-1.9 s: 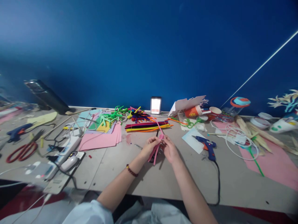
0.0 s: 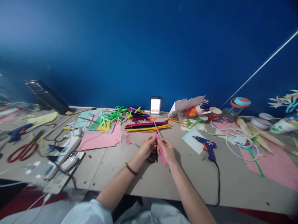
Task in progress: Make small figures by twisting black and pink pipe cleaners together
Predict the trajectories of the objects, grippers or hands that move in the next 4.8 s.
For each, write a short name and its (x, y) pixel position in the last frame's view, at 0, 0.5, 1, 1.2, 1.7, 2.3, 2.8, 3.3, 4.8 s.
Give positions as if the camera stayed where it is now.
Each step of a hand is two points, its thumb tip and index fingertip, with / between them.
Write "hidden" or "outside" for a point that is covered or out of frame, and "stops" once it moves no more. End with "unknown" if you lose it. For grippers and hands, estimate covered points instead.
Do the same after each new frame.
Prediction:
left hand: (156, 136)/(156, 140) (155, 136)/(155, 141) (157, 137)/(156, 140) (154, 134)/(155, 137) (158, 138)/(158, 138) (161, 139)/(161, 141) (163, 142)/(163, 145) (162, 142)/(162, 144) (155, 137)/(157, 140)
right hand: (158, 140)/(159, 144) (158, 140)/(158, 141) (157, 141)/(158, 144) (157, 141)/(158, 143) (158, 140)/(159, 140) (164, 137)/(163, 137) (164, 138)/(164, 140) unknown

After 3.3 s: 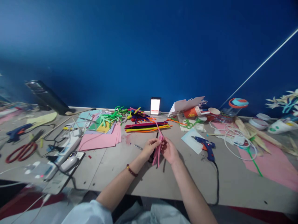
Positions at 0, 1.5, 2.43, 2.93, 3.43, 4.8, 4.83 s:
pink pipe cleaner figure: (160, 142) (155, 138) stops
blue hot glue gun: (207, 145) (207, 145) (207, 145) (207, 145) (207, 146) (181, 147) (180, 147)
left hand: (162, 142)/(162, 144) (155, 137)/(156, 140) (157, 137)/(157, 135) (156, 135)/(157, 139) stops

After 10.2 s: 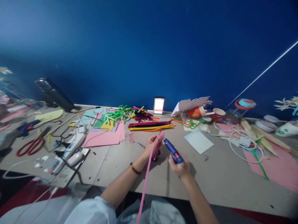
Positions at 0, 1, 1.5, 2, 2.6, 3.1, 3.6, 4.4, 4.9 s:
blue hot glue gun: (173, 151) (174, 151) (173, 151) (187, 145) (214, 149) stops
left hand: (163, 135)/(162, 142) (163, 136)/(162, 142) (161, 136)/(163, 141) (158, 135)/(160, 137) stops
right hand: (171, 155)/(171, 155) (170, 155)/(170, 154) (170, 155)/(170, 153) (186, 148)/(178, 148) (217, 148)/(210, 157) (215, 145)/(216, 158) (191, 136)/(191, 142) (163, 137)/(163, 139) (163, 137)/(163, 138)

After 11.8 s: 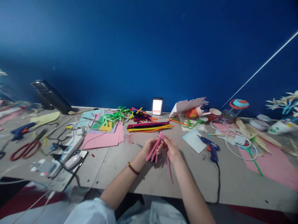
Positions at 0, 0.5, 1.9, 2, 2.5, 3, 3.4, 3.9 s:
left hand: (159, 138)/(162, 143) (161, 137)/(162, 137) (160, 136)/(161, 137) (160, 137)/(162, 137) (161, 137)/(161, 139) (162, 137)/(161, 136) stops

